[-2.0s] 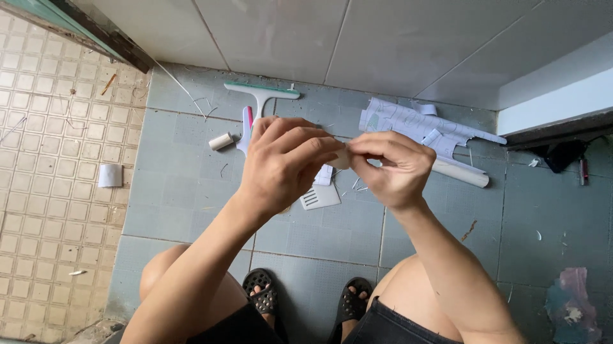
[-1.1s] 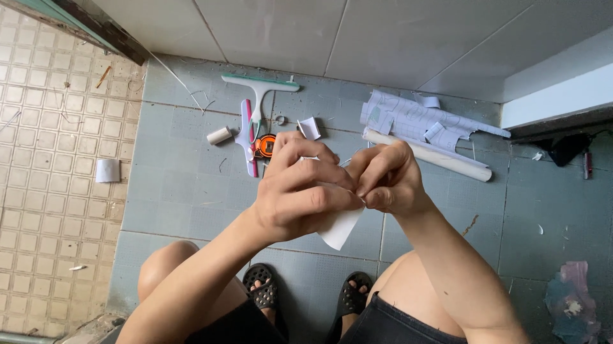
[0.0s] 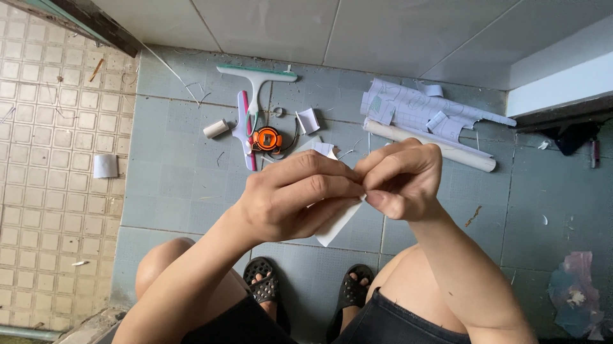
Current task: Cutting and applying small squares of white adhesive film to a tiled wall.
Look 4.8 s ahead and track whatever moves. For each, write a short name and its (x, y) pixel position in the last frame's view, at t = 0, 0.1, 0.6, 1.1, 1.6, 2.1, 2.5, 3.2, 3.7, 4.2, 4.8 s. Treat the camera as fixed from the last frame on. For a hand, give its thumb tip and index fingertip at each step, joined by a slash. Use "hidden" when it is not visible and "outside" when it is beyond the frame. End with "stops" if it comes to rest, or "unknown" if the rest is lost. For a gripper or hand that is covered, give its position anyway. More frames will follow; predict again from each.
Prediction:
marble-patterned adhesive film square: (335, 218) (336, 219) (339, 222) (339, 224) (341, 232) (341, 233) (340, 232) (338, 230) (338, 232) (338, 233) (332, 211)
left hand: (355, 192)/(358, 192) (356, 195)/(359, 195) (358, 197)/(355, 202) (358, 201)/(356, 206) (360, 214)/(356, 213) (359, 214)/(357, 219) (359, 212)/(358, 215) (355, 212)/(350, 216) (354, 213)/(349, 217) (349, 213)/(346, 221) (347, 185)/(344, 193)
right hand: (367, 194)/(372, 194) (373, 204)/(375, 197) (373, 208)/(377, 199) (372, 210)/(378, 203) (362, 217)/(370, 211) (359, 219)/(369, 215) (355, 219)/(369, 214) (355, 216)/(366, 212) (354, 217)/(362, 214) (349, 218)/(359, 215) (352, 191)/(356, 191)

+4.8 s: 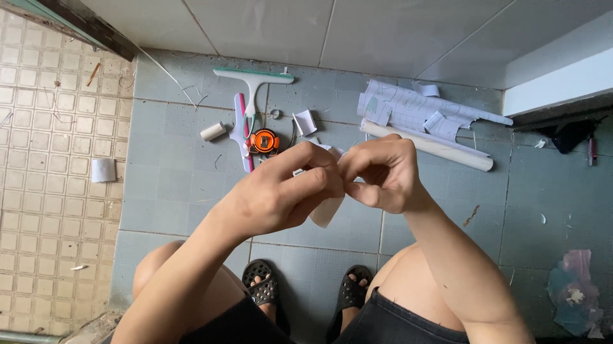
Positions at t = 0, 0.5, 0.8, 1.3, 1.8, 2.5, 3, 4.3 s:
marble-patterned adhesive film square: (326, 208) (330, 151) (322, 132) (325, 130) (288, 101) (347, 125) hidden hidden
white backing paper: hidden (348, 142) (352, 128) (345, 143) (342, 102) hidden hidden hidden
left hand: (339, 182)/(336, 189) (301, 137)/(301, 150) (290, 112)/(285, 108) (299, 109)/(306, 97) (280, 99)/(267, 89) (337, 138)/(313, 135) unknown
right hand: (345, 188)/(350, 188) (365, 128)/(364, 130) (360, 142)/(331, 99) (329, 123)/(333, 106) (352, 101)/(360, 98) (371, 121)/(386, 111) unknown

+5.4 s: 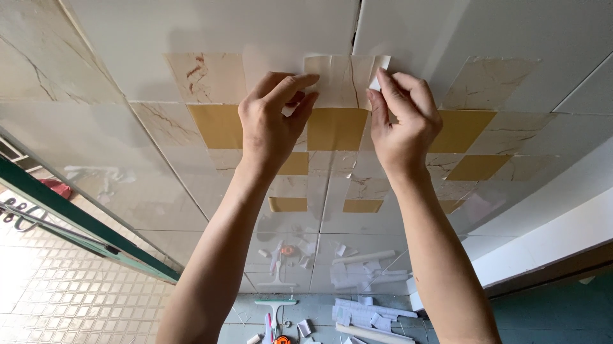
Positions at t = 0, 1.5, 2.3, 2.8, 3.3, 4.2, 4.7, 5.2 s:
marble-patterned adhesive film square: (343, 81) (355, 40) (345, 54) stops
left hand: (311, 91)/(317, 75) (353, 105)/(352, 54) (345, 107)/(327, 38) (342, 144)/(325, 77) (364, 143)/(354, 72) (237, 231)/(231, 210) (294, 210)/(294, 182) (300, 172)/(290, 145)
right hand: (371, 85)/(379, 69) (344, 91)/(354, 49) (357, 92)/(378, 38) (354, 108)/(378, 53) (345, 115)/(360, 71) (355, 152)/(370, 102) (336, 192)/(336, 161) (332, 144)/(350, 102)

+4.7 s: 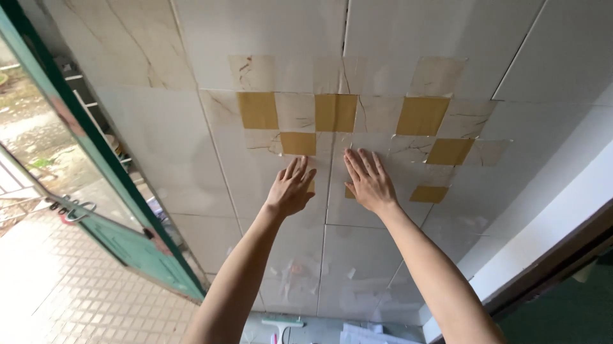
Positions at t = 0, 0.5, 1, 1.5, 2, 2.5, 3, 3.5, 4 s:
white slotted plastic scraper: hidden hidden (316, 339) outside (303, 315) (307, 148) outside outside (299, 24)
white film square with grid backing: outside outside outside (324, 336) (320, 342) (320, 342) hidden hidden hidden
left hand: (310, 196)/(312, 173) (315, 171)/(310, 148) unknown
right hand: (344, 183)/(344, 156) (342, 145)/(355, 115) (313, 236)/(314, 217) outside outside (338, 190)/(349, 166) (339, 93)/(334, 58) (330, 93)/(333, 64) (327, 120)/(330, 92)

